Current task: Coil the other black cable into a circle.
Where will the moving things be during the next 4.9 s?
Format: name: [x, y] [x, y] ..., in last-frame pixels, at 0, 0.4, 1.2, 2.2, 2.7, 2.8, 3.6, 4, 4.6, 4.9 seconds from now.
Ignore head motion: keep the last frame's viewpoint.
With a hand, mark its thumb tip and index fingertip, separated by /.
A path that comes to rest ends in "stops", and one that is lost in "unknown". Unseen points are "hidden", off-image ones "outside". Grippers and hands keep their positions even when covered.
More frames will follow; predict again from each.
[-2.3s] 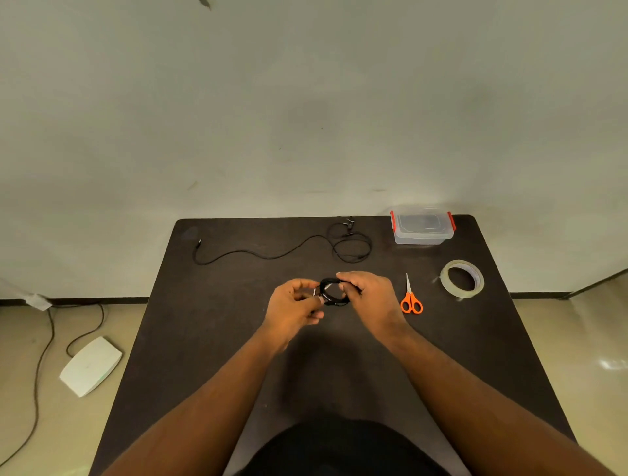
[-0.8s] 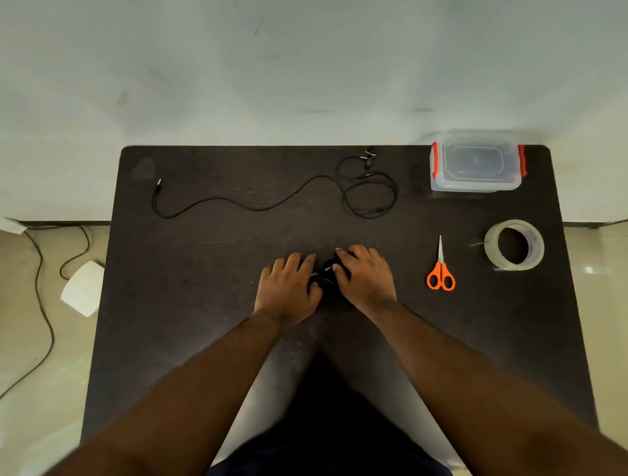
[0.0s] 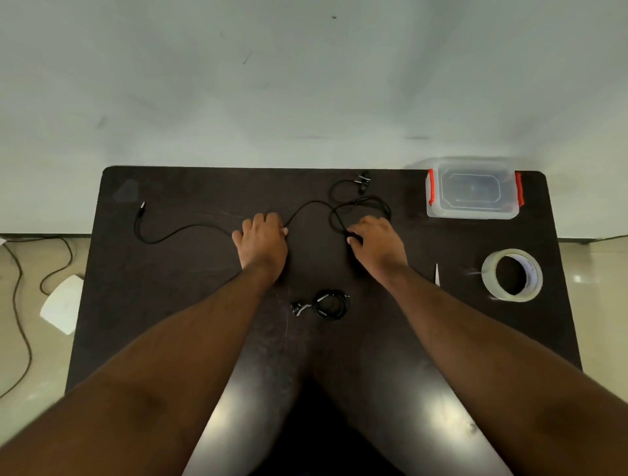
black earphone cable: [306, 204] [314, 223] [264, 244] [296, 249] [291, 224] [285, 244] [319, 239] [304, 229] [328, 289] [349, 263]
left hand: [283, 226]/[277, 225] [293, 210]/[282, 187] [137, 269]/[113, 243] [180, 259]/[181, 264] [223, 250]/[224, 260] [258, 248]/[260, 261] [239, 251]/[215, 259] [165, 240]/[168, 234] [333, 291]/[330, 297] [294, 278]/[285, 295]
right hand: [352, 235]/[350, 228] [309, 233]/[298, 230] [340, 284]/[344, 297] [456, 262]/[446, 255] [465, 235]/[463, 220] [461, 228]/[488, 199] [422, 254]/[414, 251] [443, 243]/[432, 240] [334, 305]/[324, 291] [409, 277]/[404, 268]

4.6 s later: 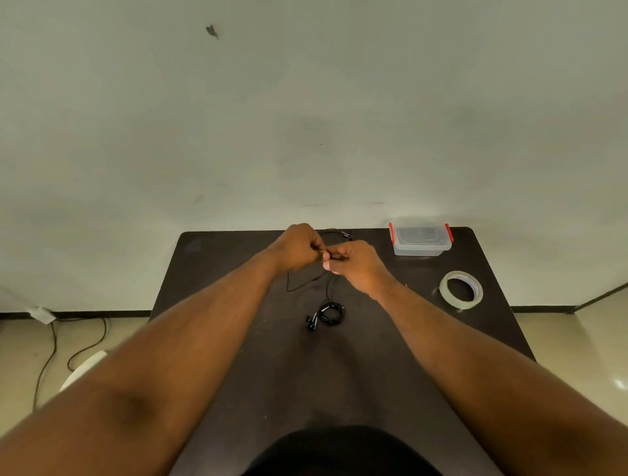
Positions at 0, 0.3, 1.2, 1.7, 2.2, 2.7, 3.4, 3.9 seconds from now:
black earphone cable: [324, 263] [334, 247] [324, 262] [328, 236] [328, 234] [323, 244] [321, 231] [327, 230]
left hand: [326, 257]/[324, 260] [305, 248]/[300, 255] [317, 245]/[313, 251] [304, 237]/[301, 243] [289, 235]/[280, 246] [315, 239]/[308, 249] [291, 235]/[288, 246] [293, 232]/[293, 245]
right hand: [327, 265]/[321, 258] [368, 251]/[365, 249] [319, 258]/[311, 242] [354, 237]/[352, 238] [374, 234]/[372, 239] [322, 254]/[320, 220] [352, 230]/[348, 228] [363, 229]/[361, 230]

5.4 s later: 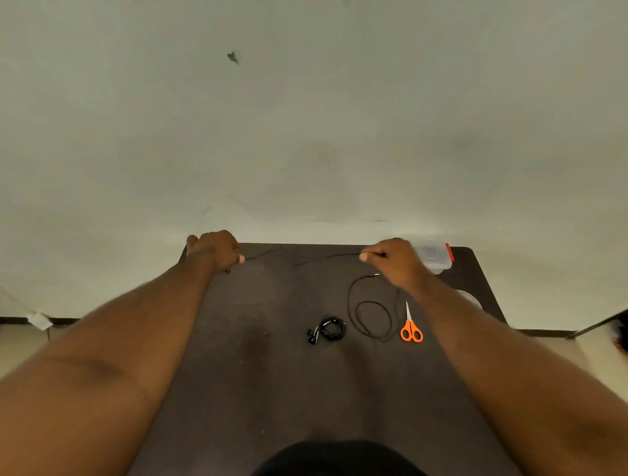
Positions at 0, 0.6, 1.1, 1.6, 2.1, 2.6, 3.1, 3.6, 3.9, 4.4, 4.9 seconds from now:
black earphone cable: [339, 256] [312, 279] [322, 258] [328, 280] [328, 263] [313, 269] [318, 295] [329, 306] [314, 302] [306, 299] [327, 292]
left hand: [239, 258]/[233, 256] [278, 279]/[277, 280] [228, 256]/[228, 256] [235, 269]/[234, 267] [321, 262]/[320, 263] [225, 266]/[226, 265] [262, 286]/[262, 264] [327, 304]/[325, 308] [284, 300]/[281, 304] [277, 289]/[278, 292] [324, 290]/[327, 293]
right hand: [362, 257]/[360, 257] [340, 281]/[346, 284] [410, 261]/[411, 260] [363, 270]/[362, 270] [334, 263]/[333, 262] [398, 279]/[401, 281] [358, 290]/[359, 294] [331, 308]/[331, 311] [371, 311]/[372, 314] [361, 298]/[361, 303] [332, 293]/[336, 300]

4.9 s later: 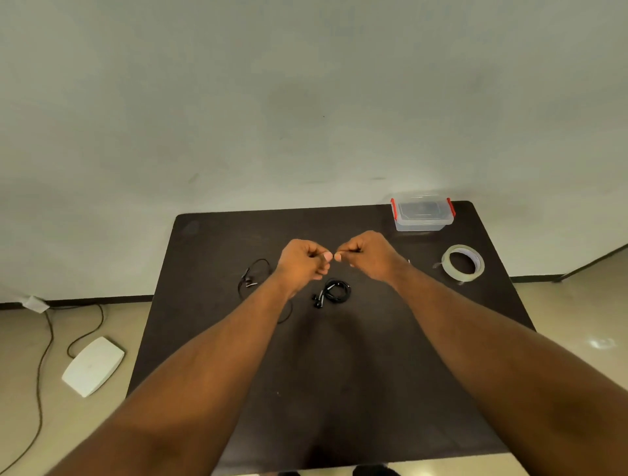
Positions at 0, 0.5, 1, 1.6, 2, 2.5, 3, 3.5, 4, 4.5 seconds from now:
black earphone cable: [332, 257] [326, 252] [356, 202] [346, 207] [342, 197] [343, 204] [350, 218] [354, 220] [355, 226] [349, 217]
left hand: [329, 255]/[332, 258] [309, 245]/[315, 249] [342, 211]/[355, 211] [337, 196]/[336, 203] [339, 172]/[346, 176] [341, 207]/[335, 213] [353, 189]/[353, 196] [345, 234]/[347, 240] [350, 197]/[353, 202] [344, 225]/[342, 237]
right hand: [337, 257]/[341, 264] [360, 255]/[361, 259] [365, 185]/[354, 180] [358, 220]/[353, 217] [342, 188]/[326, 186] [349, 207]/[344, 206] [351, 204]/[332, 205] [347, 210]/[341, 203] [352, 215]/[336, 217] [347, 214]/[342, 215]

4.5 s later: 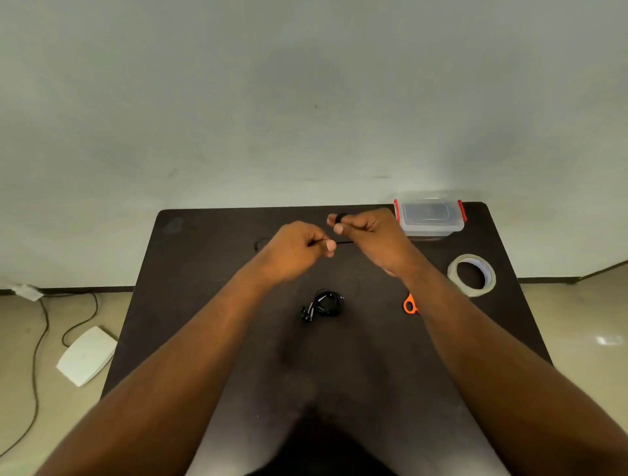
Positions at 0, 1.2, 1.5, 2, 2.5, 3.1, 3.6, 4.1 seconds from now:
black earphone cable: [341, 232] [328, 257] [338, 269] [351, 217] [331, 262] [344, 277] [348, 256] [345, 257]
left hand: [334, 242]/[331, 255] [321, 255]/[319, 260] [333, 232]/[333, 239] [339, 253]/[346, 271] [325, 273]/[321, 276] [336, 243]/[337, 241] [344, 281]/[352, 283] [334, 275]/[343, 271]
right hand: [338, 227]/[333, 228] [329, 266]/[353, 277] [333, 262]/[321, 264] [357, 207]/[342, 199] [330, 272]/[355, 283] [339, 269]/[325, 272] [352, 241]/[337, 238] [343, 251]/[338, 243]

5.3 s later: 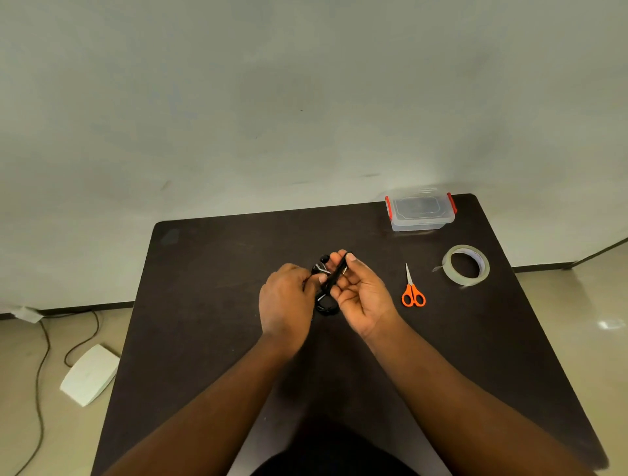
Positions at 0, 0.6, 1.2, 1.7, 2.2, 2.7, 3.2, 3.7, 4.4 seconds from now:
black earphone cable: [333, 273] [328, 276] [323, 286] [337, 288] [346, 286] [344, 269] [357, 262] [342, 263] [339, 280]
left hand: [316, 275]/[313, 287] [328, 284]/[323, 275] [319, 296]/[329, 304] [328, 297]/[339, 303] [337, 293]/[342, 297] [330, 283]/[335, 282] [347, 270]/[343, 281] [329, 261]/[339, 279] [339, 283]/[326, 274]
right hand: [341, 257]/[335, 253] [336, 263]/[332, 259] [329, 276]/[318, 279] [342, 290]/[337, 290] [347, 288]/[351, 286] [357, 260]/[342, 270] [359, 255]/[354, 254] [351, 258]/[345, 254] [351, 279]/[347, 279]

